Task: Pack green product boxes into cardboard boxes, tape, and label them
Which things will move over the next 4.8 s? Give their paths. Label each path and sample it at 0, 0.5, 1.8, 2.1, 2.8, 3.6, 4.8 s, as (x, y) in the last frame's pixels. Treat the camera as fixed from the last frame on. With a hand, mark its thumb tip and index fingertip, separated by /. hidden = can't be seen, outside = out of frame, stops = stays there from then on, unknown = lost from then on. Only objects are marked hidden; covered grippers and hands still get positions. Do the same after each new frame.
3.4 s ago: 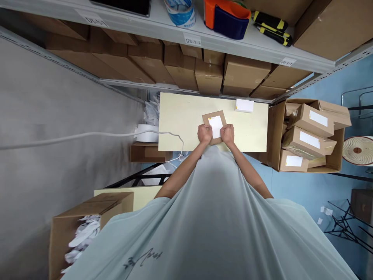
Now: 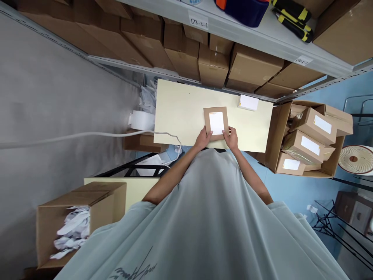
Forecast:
right hand: (223, 130)/(226, 127) (223, 130)/(226, 128) (223, 130)/(226, 128) (221, 127)/(226, 124) (218, 110)/(223, 106) (220, 130)/(226, 120) (223, 132)/(225, 126)

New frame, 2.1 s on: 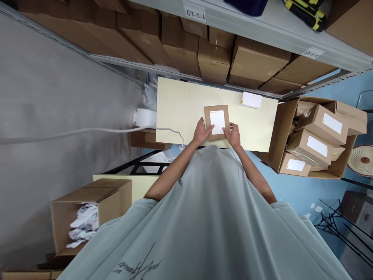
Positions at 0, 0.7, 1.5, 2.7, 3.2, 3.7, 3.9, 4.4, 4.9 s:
small cardboard box with white label: (217, 122) (217, 122) (217, 121) (218, 118) (222, 123) (230, 126) (233, 127) (213, 123) (212, 122)
right hand: (222, 126)/(228, 123) (220, 109)/(225, 104) (222, 129)/(228, 118) (224, 131)/(227, 125) (232, 121)/(233, 129) (247, 125)/(249, 121) (248, 125)/(248, 120) (226, 134)/(225, 131) (238, 44)/(242, 29)

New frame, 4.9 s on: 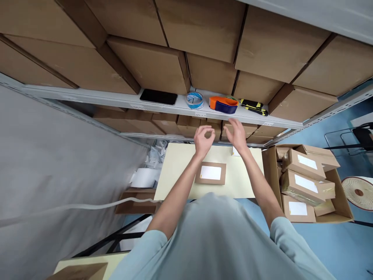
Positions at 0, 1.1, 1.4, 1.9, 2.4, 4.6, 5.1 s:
orange and blue tape dispenser: (223, 104) (222, 175) (224, 189) (226, 194) (238, 198) (233, 184) (243, 185)
left hand: (212, 132)/(213, 133) (205, 174)/(207, 169) (208, 186)/(211, 180) (213, 190)/(212, 190) (216, 196)/(215, 197) (222, 159)/(212, 160) (220, 176)/(205, 164)
right hand: (224, 127)/(225, 120) (218, 181)/(223, 178) (219, 194)/(225, 193) (223, 200)/(227, 198) (237, 204)/(241, 202) (234, 189)/(232, 186) (243, 189)/(243, 187)

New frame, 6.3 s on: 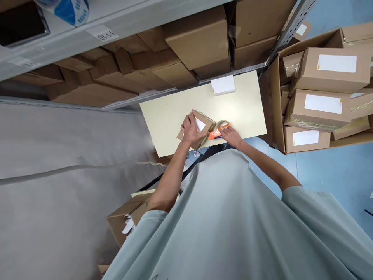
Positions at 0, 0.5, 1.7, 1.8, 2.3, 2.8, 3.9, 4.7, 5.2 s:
small cardboard box with white label: (196, 128) (198, 133) (188, 129) (187, 126) (193, 126) (194, 127) (164, 136) (178, 132) (187, 129)
orange and blue tape dispenser: (219, 131) (242, 122) (220, 127) (217, 131) (231, 131) (224, 117) outside outside outside
left hand: (209, 134)/(193, 112) (210, 142)/(201, 118) (195, 117)/(178, 119) (193, 116)/(172, 122) (203, 130)/(183, 115) (205, 129)/(183, 116) (122, 26)/outside (184, 129)/(173, 120) (203, 143)/(204, 144)
right hand: (223, 134)/(221, 131) (242, 129)/(244, 124) (221, 134)/(222, 129) (219, 136)/(219, 133) (233, 135)/(231, 130) (222, 123)/(225, 120) outside (190, 96)/(193, 90) (208, 115)/(204, 109)

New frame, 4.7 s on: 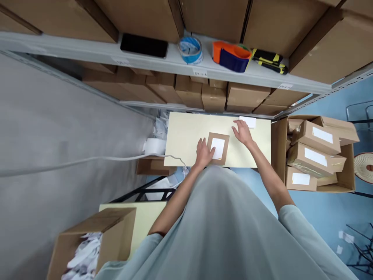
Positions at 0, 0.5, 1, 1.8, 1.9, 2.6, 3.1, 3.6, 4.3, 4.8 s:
small cardboard box with white label: (217, 149) (219, 148) (227, 149) (228, 149) (227, 149) (226, 149) (218, 141) (216, 141) (271, 166) (364, 183)
left hand: (215, 147)/(206, 137) (225, 163)/(222, 164) (212, 150)/(212, 148) (236, 148)/(221, 134) (240, 148)/(226, 133) (216, 153)/(213, 144) (206, 148)/(205, 142) (208, 146)/(208, 141) (251, 164)/(252, 154) (329, 176)/(328, 161)
right hand: (232, 125)/(232, 122) (232, 141)/(228, 135) (240, 146)/(238, 141) (243, 147)/(241, 144) (242, 147)/(241, 144) (237, 148)/(238, 142) (230, 149)/(230, 148) (227, 146)/(228, 144) (280, 182)/(277, 173) (357, 197)/(351, 189)

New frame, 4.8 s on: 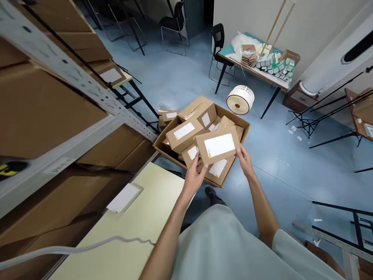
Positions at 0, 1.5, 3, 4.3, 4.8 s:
green and white product box: hidden hidden outside (276, 239) (278, 245)
left hand: (206, 164)/(199, 151) outside outside (274, 238)/(276, 235) (274, 238)/(276, 236)
right hand: (237, 149)/(235, 141) outside outside (275, 236)/(278, 241) (274, 244)/(277, 247)

